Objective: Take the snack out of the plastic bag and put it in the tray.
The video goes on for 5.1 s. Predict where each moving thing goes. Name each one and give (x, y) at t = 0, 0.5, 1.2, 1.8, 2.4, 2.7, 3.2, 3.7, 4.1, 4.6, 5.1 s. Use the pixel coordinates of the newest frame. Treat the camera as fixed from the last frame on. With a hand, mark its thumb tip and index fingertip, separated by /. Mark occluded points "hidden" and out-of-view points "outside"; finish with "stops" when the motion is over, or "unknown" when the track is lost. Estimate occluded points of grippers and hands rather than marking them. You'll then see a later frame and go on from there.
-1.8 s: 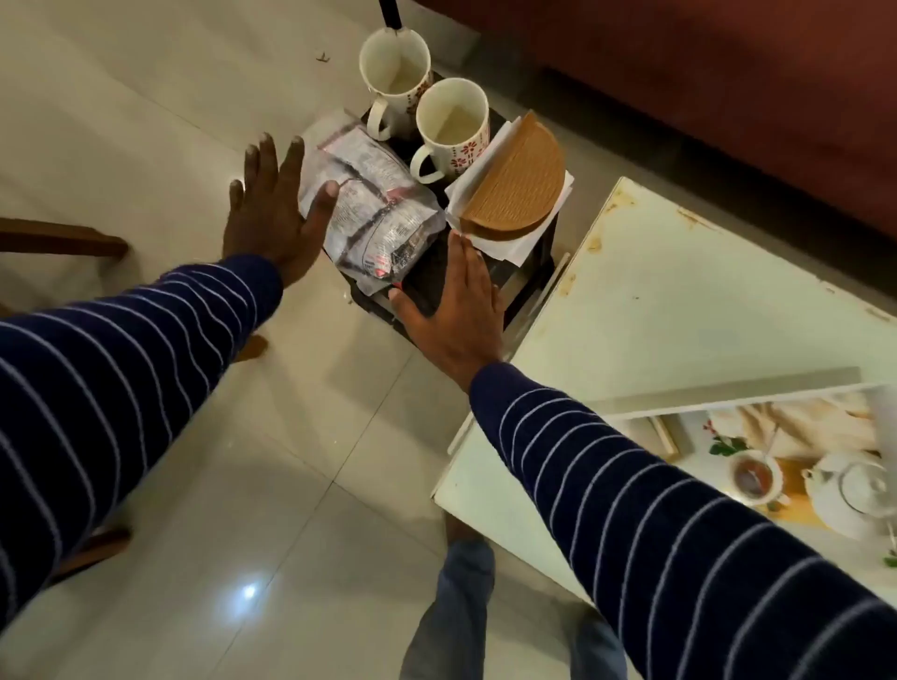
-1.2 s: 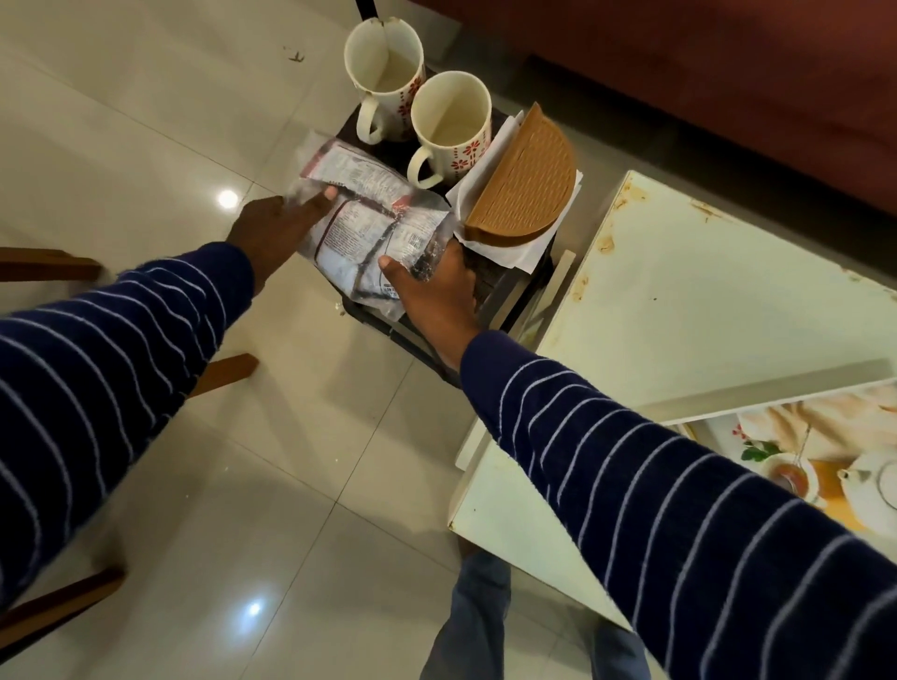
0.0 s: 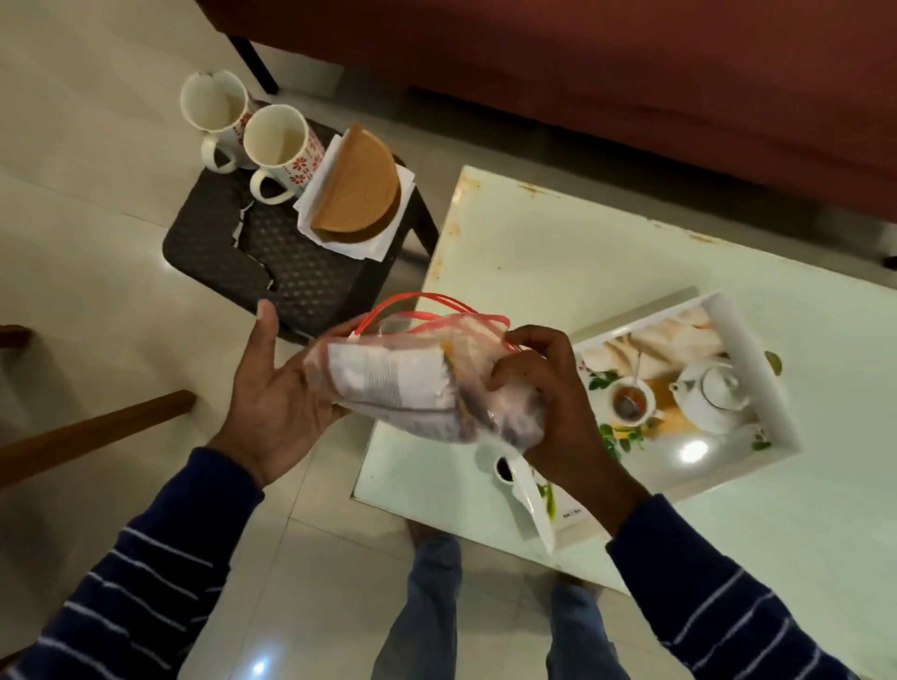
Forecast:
clear plastic bag with red zipper: (425, 372) (584, 411) (825, 433) (827, 459) (891, 536) (841, 535) (739, 491) (733, 503) (726, 500) (750, 504) (731, 507)
red and yellow aloo bhujia packet: hidden hidden hidden hidden hidden hidden outside outside (840, 377) (751, 349) (751, 335)
salted peanuts packet: hidden hidden hidden (845, 470) (838, 492) (835, 503) (761, 479) (759, 481) (757, 483) (778, 482) (752, 467)
red and yellow aloo bhujia packet: hidden hidden hidden hidden hidden hidden (716, 503) (699, 496) (692, 492) (719, 489) (693, 477)
left hand: (275, 307)/(363, 320) (538, 342)/(537, 325) (775, 380)/(845, 386) (681, 468)/(736, 434) (848, 617)/(875, 510) (769, 579)/(781, 488) (698, 532)/(694, 432) (635, 544)/(678, 457) (625, 535)/(678, 485) (718, 541)/(709, 490) (692, 539)/(690, 458)
right hand: (475, 416)/(491, 380) (644, 454)/(647, 405) outside/(858, 399) outside (733, 506)/(716, 503) (674, 504)/(674, 516) outside outside (864, 365)/(876, 325) (768, 329)/(759, 293) outside/(878, 425)

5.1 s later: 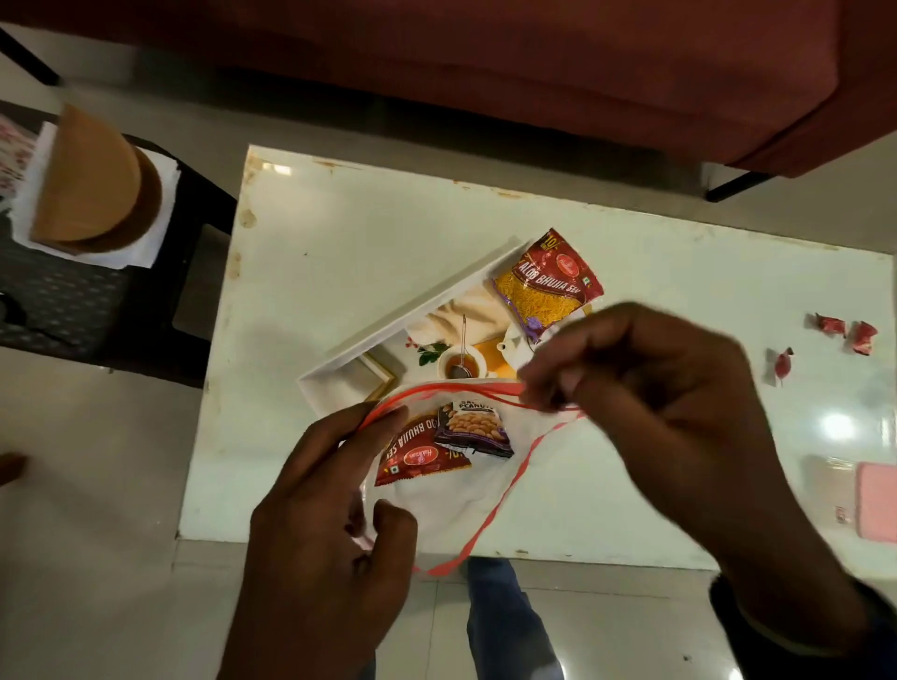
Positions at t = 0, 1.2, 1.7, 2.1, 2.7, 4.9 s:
clear plastic bag with red zipper: (455, 474) (440, 477) (439, 465) (454, 466) (478, 463) (489, 517)
salted peanuts packet: (474, 428) (430, 486) (639, 372) (594, 362) (604, 341) (564, 372)
red and yellow aloo bhujia packet: (416, 451) hidden (425, 454) (434, 458) (455, 459) hidden
left hand: (410, 519)/(418, 430) (394, 553)/(405, 427) (363, 535)/(390, 413) (362, 525)/(393, 416) (406, 506)/(426, 412) (509, 629)/(455, 503)
right hand: (556, 376)/(526, 367) (436, 535)/(412, 459) (679, 409)/(645, 373) (619, 390)/(595, 387) (610, 377)/(606, 347) (476, 495)/(453, 518)

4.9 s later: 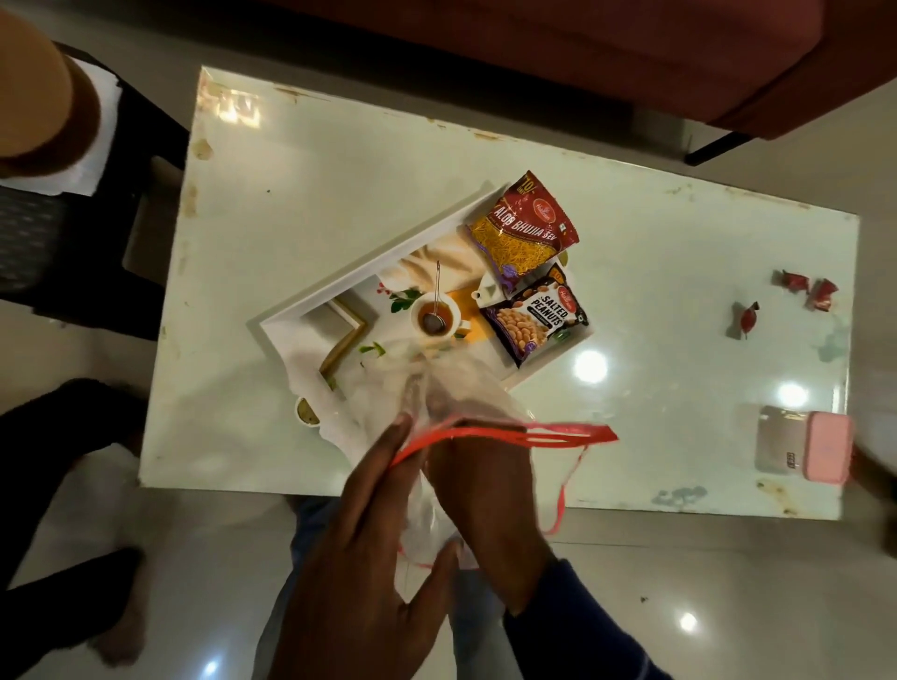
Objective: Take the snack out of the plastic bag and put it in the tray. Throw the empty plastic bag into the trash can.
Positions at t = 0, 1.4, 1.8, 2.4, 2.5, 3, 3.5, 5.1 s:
clear plastic bag with red zipper: (455, 442) hidden (466, 468) (464, 460) (458, 460) (427, 425) (588, 419) hidden
right hand: (445, 431)/(421, 454) (509, 245)/(511, 248) (525, 281)/(535, 258) (537, 350)/(537, 308) (535, 405)/(539, 350) (486, 473)/(482, 434) (699, 411)/(709, 388) unknown

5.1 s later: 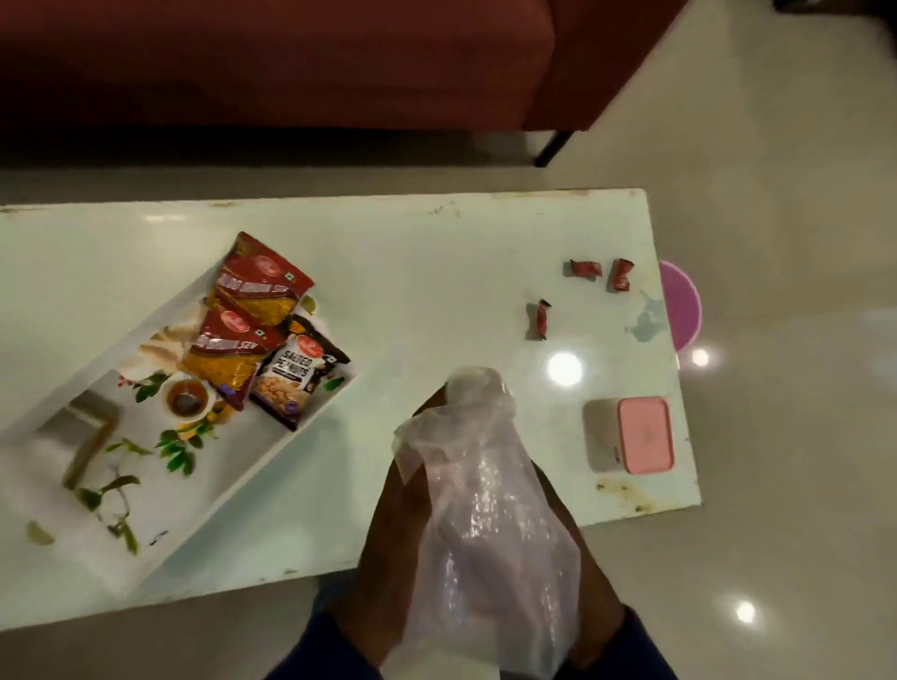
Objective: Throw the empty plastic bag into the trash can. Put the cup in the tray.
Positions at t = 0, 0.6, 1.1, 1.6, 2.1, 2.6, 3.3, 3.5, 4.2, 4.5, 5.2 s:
clear plastic bag with red zipper: hidden hidden (779, 356) (675, 301) (675, 301) hidden hidden hidden hidden hidden hidden

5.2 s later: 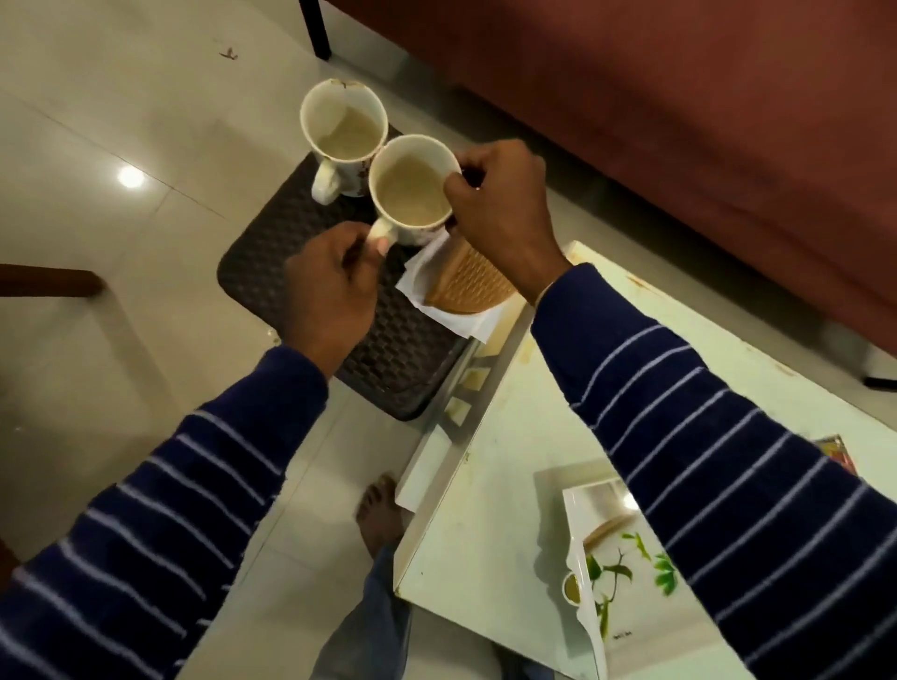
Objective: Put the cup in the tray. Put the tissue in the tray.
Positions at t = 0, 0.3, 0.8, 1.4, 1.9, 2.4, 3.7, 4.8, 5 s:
white mug with red flowers: (415, 189) (532, 305) (671, 550) (639, 542) stops
white floral mug with chipped rim: (345, 132) (345, 132) (345, 132) (345, 132) (345, 132) (343, 136) (804, 679) (647, 639) (647, 639)
left hand: (382, 239)/(381, 249) (472, 362)/(472, 358) (631, 582)/(626, 569) (607, 574)/(600, 557) (384, 367)/(369, 348) (340, 182)/(331, 182) outside (558, 632)/(562, 624) (479, 486)/(475, 480)
right hand: (458, 179)/(441, 180) (578, 310)/(571, 279) (710, 565)/(696, 547) (680, 559)/(674, 536) (599, 411)/(628, 361) (408, 109)/(416, 94) outside (743, 634)/(758, 613) (698, 532)/(702, 507)

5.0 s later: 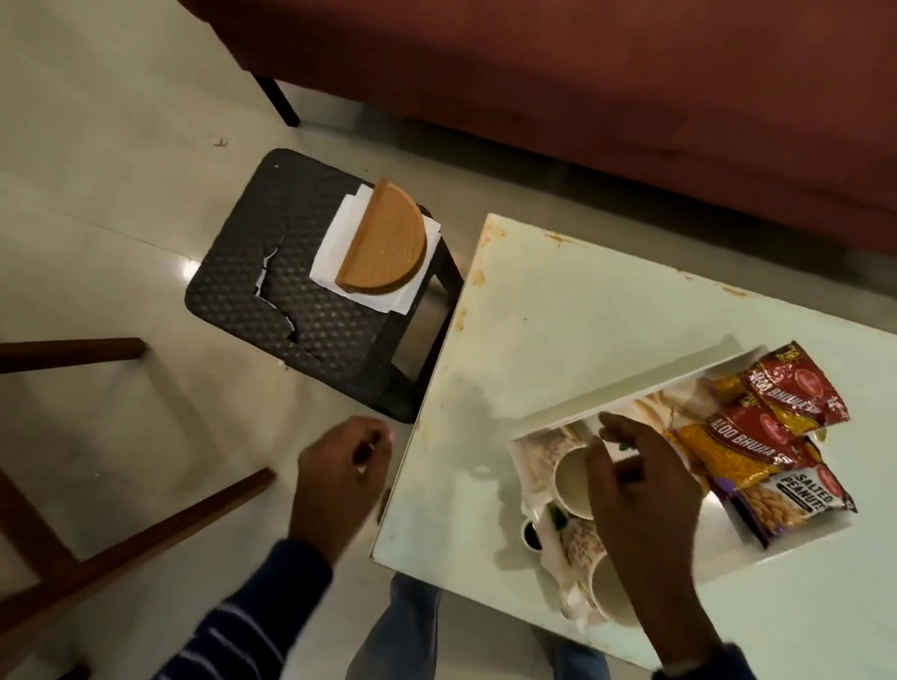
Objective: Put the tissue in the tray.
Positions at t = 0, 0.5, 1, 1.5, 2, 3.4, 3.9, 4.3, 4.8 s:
brown semicircular napkin holder: (384, 240) (389, 237) (360, 216) (663, 424) (683, 493) (669, 460) stops
stack of white tissues: (374, 252) (374, 252) (374, 252) (374, 252) (374, 252) (377, 248) (384, 266) (408, 307) (492, 373)
left hand: (386, 427)/(384, 423) (387, 283)/(362, 241) (374, 287)/(328, 237) (612, 416)/(628, 331) (644, 464)/(684, 453) (359, 255)/(321, 234) (362, 260)/(360, 251) (390, 295)/(394, 282) (490, 357)/(495, 332)
right hand: (581, 435)/(586, 412) (414, 268)/(412, 278) (385, 229)/(402, 224) (680, 482)/(744, 427) (682, 534)/(713, 498) (401, 251)/(424, 257) (406, 277)/(414, 267) (435, 317)/(433, 308) (532, 366)/(527, 344)

